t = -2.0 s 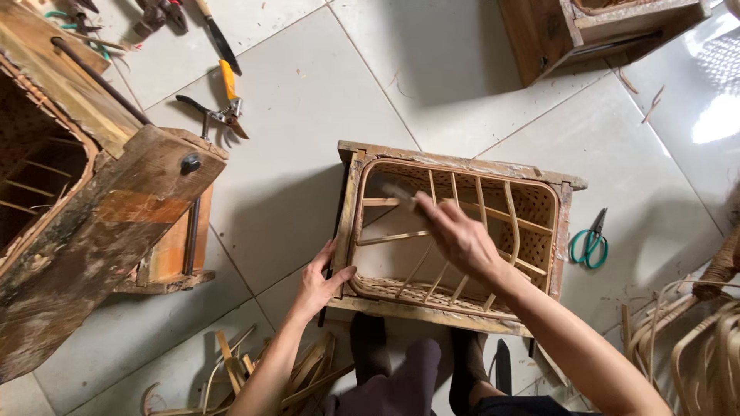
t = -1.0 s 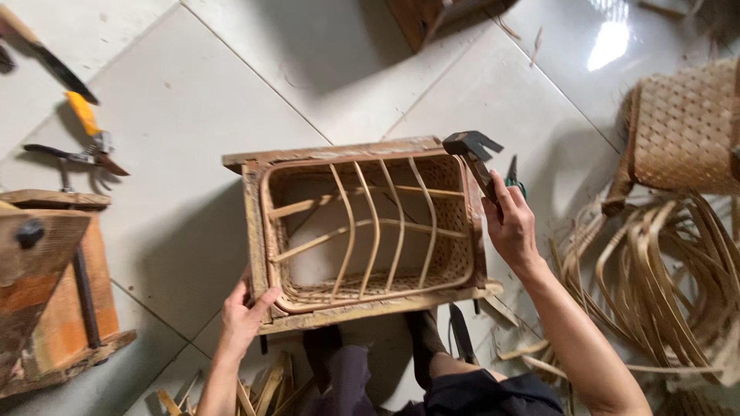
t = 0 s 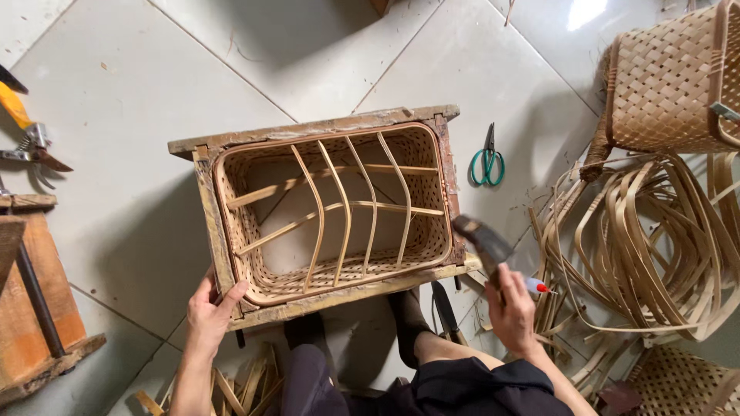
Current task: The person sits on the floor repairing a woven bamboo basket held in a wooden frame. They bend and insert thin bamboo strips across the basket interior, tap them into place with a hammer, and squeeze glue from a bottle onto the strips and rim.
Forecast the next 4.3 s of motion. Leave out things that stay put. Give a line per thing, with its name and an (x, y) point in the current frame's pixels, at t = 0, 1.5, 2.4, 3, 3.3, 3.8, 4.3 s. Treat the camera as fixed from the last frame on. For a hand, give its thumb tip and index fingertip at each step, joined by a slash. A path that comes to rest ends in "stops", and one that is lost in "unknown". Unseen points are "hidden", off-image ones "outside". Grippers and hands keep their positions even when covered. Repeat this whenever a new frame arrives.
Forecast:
claw hammer with wooden handle: (497, 268) (341, 303) (274, 217) (506, 137) (514, 184) (513, 180) (359, 156)
left hand: (244, 284)/(223, 263) (209, 273)/(227, 254) (255, 273)/(230, 252) (250, 276)/(230, 254) (229, 254)/(220, 241) (247, 206)/(224, 168) (260, 153)/(287, 139)
right hand: (491, 281)/(502, 258) (385, 312)/(343, 288) (301, 219)/(276, 195) (496, 156)/(503, 141) (500, 192)/(517, 185) (496, 187)/(509, 177) (373, 185)/(363, 149)

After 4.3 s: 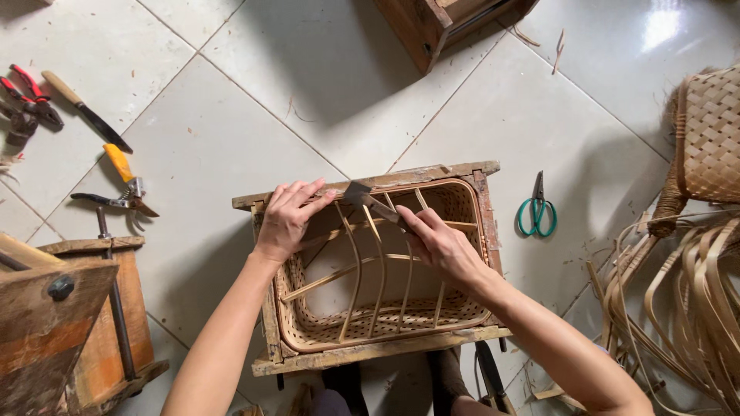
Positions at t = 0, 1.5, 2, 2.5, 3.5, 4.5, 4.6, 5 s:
claw hammer with wooden handle: (395, 217) (553, 299) (475, 400) (623, 354) (577, 330) stops
small glue bottle with red cap: (595, 351) (595, 351) (595, 351) (595, 351) (546, 280) (495, 244) (495, 247) (504, 271)
left hand: (308, 205)/(332, 193) (279, 330)/(261, 302) (290, 332)/(278, 309) (272, 319)/(261, 304) (278, 322)/(260, 323) (284, 324)/(267, 332) stops
right hand: (412, 238)/(402, 205) (530, 298)/(538, 266) (484, 381)/(478, 352) (538, 324)/(560, 318) (526, 283)/(551, 267) (483, 247)/(502, 232) (484, 250)/(502, 235) (491, 272)/(510, 255)

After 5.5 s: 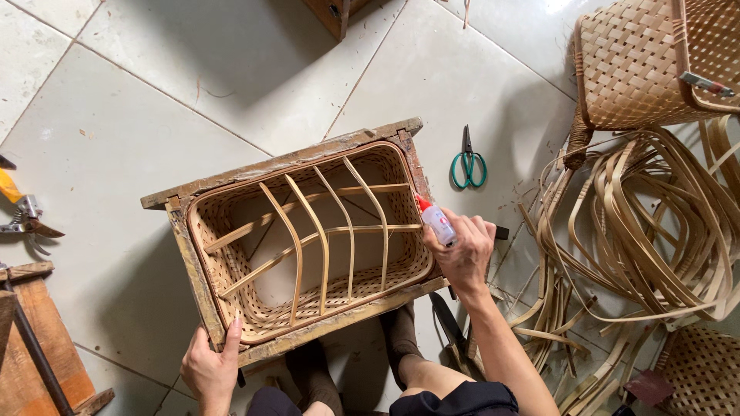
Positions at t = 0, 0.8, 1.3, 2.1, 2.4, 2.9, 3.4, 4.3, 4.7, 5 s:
small glue bottle with red cap: (436, 222) (452, 257) (452, 265) (434, 289) (433, 286) (460, 276) (404, 295) stops
left hand: (237, 322)/(221, 336) (237, 322)/(219, 338) (236, 321)/(218, 332) (237, 321)/(220, 335) (237, 322)/(220, 335) (239, 321)/(220, 332) (245, 317)/(226, 337) (243, 315)/(224, 325) (228, 320)/(227, 328) (218, 320)/(222, 319)
right hand: (428, 227)/(445, 208) (440, 262)/(456, 242) (440, 270)/(456, 251) (443, 300)/(431, 272) (446, 297)/(431, 270) (474, 290)/(456, 263) (421, 301)/(406, 278) (423, 305)/(404, 280) stops

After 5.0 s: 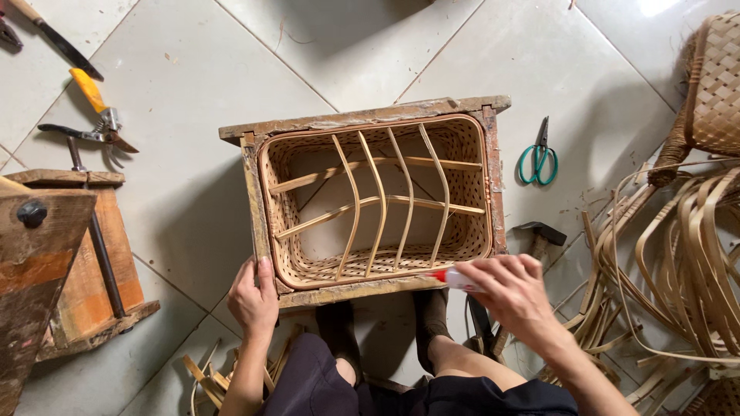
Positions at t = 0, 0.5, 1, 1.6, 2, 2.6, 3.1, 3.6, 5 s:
small glue bottle with red cap: (458, 277) (421, 281) (415, 283) (389, 284) (392, 283) (362, 279) (382, 277) (315, 292) (301, 250)
left hand: (261, 262)/(263, 262) (264, 259)/(262, 254) (265, 259)/(263, 256) (265, 259)/(263, 253) (262, 258)/(267, 245) (264, 253)/(274, 239) (267, 254)/(279, 240) (259, 254)/(271, 239) (255, 260)/(233, 241)
right hand: (469, 293)/(459, 261) (435, 293)/(420, 265) (430, 296)/(418, 266) (403, 295)/(388, 267) (402, 297)/(388, 264) (379, 293)/(359, 260) (391, 293)/(376, 260) (319, 296)/(308, 288) (303, 253)/(297, 256)

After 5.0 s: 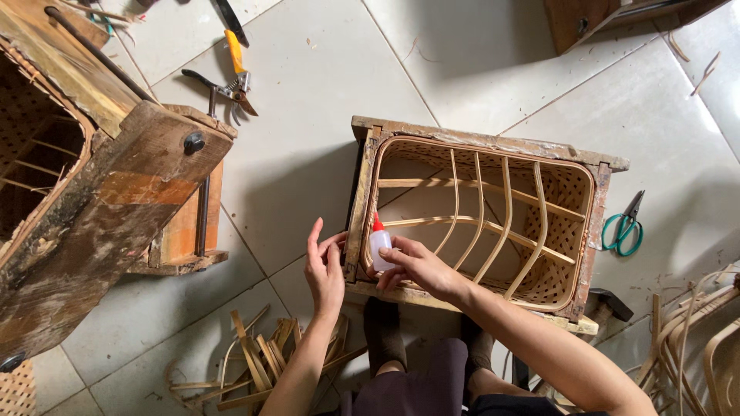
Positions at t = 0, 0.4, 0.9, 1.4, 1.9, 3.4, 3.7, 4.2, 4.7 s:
small glue bottle with red cap: (380, 246) (379, 248) (382, 222) (380, 214) (417, 188) (460, 150) (462, 152) (477, 153) (498, 157)
right hand: (385, 249)/(372, 251) (384, 248)/(371, 253) (386, 225)/(374, 229) (385, 213)/(373, 219) (423, 205)/(419, 194) (465, 167)/(468, 136) (466, 167)/(470, 137) (487, 174)/(486, 137) (509, 176)/(506, 140)

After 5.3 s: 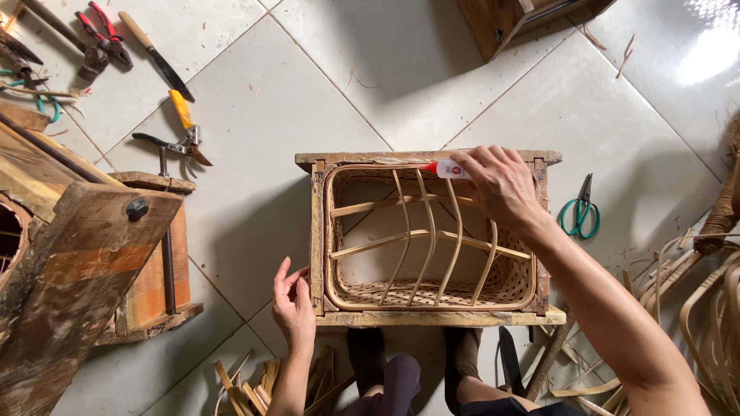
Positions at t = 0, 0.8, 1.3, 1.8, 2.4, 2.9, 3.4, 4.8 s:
small glue bottle with red cap: (449, 169) (485, 166) (497, 168) (527, 168) (630, 199) (630, 224) stops
woven basket in wooden frame: (429, 239) (429, 239) (429, 239) (429, 239) (429, 239) (429, 239) (426, 240) (389, 253)
left hand: (300, 278)/(287, 259) (299, 279)/(286, 260) (299, 279)/(285, 260) (297, 281)/(283, 262) (282, 255)/(277, 238) (298, 257)/(295, 230) (297, 247)/(297, 222) (277, 234)/(274, 223)
right hand: (467, 184)/(455, 152) (495, 181)/(490, 153) (505, 184)/(500, 154) (532, 184)/(531, 157) (608, 205)/(632, 194) (613, 236)/(631, 239) (541, 261)/(538, 248) (605, 229)/(659, 234)

